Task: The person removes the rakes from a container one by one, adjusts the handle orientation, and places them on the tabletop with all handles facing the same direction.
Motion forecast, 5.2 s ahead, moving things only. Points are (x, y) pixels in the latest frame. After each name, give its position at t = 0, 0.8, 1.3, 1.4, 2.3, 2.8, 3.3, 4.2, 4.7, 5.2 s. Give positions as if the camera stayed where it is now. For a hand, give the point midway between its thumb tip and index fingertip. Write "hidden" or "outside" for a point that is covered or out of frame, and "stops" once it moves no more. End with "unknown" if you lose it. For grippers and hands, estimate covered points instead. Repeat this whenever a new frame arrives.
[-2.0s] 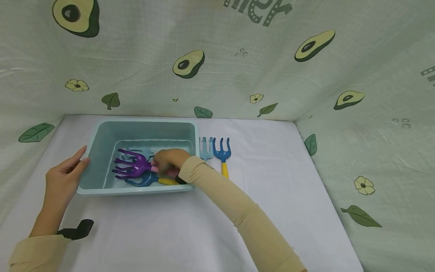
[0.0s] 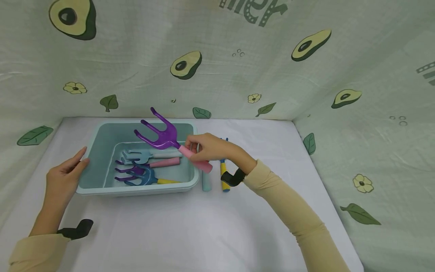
purple toy rake with pink handle: (177, 145) (222, 149) (233, 156) (234, 157) (241, 162) (242, 162) (241, 162) stops
right hand: (188, 156) (228, 164) (237, 169) (238, 170) (244, 175) (244, 173) (245, 173) (245, 173) (245, 171) (245, 167)

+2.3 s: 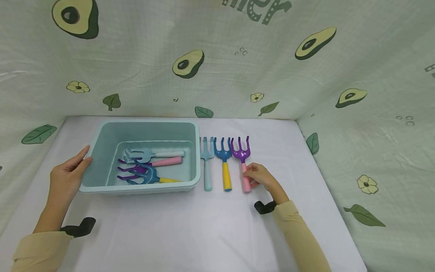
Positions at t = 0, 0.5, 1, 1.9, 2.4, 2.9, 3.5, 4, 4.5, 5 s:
right hand: (246, 175) (247, 173) (247, 173) (247, 173) (248, 171) (248, 167) (236, 157) (216, 145) (187, 136) (162, 138)

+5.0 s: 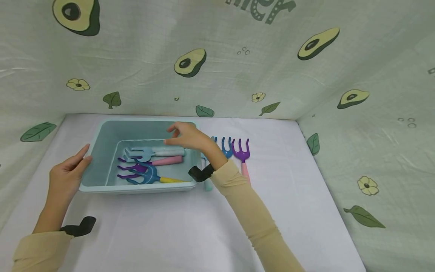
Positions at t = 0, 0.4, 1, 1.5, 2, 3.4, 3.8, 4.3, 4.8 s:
light blue toy rake: (154, 153) (154, 153) (154, 153) (154, 153) (154, 153) (154, 157) (153, 152) (149, 148) (167, 138)
right hand: (164, 137) (154, 143) (156, 153) (158, 157) (154, 159) (158, 160) (155, 155) (155, 151) (174, 144)

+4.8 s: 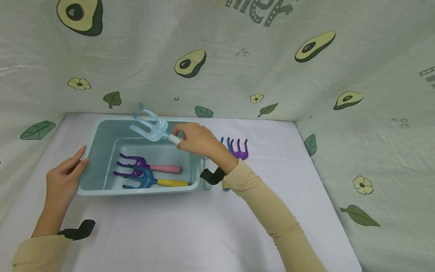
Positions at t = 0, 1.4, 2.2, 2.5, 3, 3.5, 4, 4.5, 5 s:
light blue toy rake: (167, 136) (257, 156) (261, 164) (260, 165) (258, 165) (258, 165) (259, 166) (258, 167) (256, 163)
right hand: (174, 142) (260, 164) (263, 170) (263, 171) (262, 171) (261, 171) (261, 172) (262, 169) (259, 164)

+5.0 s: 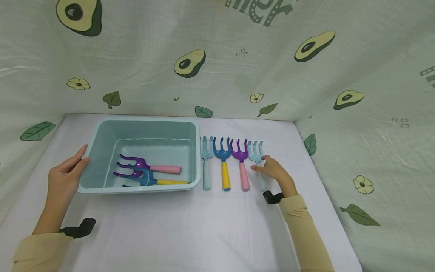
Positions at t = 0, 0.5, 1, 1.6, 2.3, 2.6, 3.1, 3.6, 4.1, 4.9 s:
right hand: (259, 164) (250, 157) (232, 154) (199, 160) (169, 173) (163, 173) (163, 182) (162, 192) (164, 190) (160, 183)

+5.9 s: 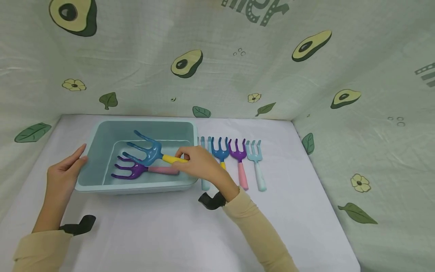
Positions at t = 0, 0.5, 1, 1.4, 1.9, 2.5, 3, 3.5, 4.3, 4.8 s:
blue toy rake with yellow handle: (162, 156) (193, 149) (228, 153) (250, 157) (270, 162) (276, 166) (274, 166) (273, 165) stops
right hand: (173, 164) (205, 158) (238, 162) (259, 168) (277, 173) (283, 175) (281, 177) (279, 175) (279, 172) (280, 171)

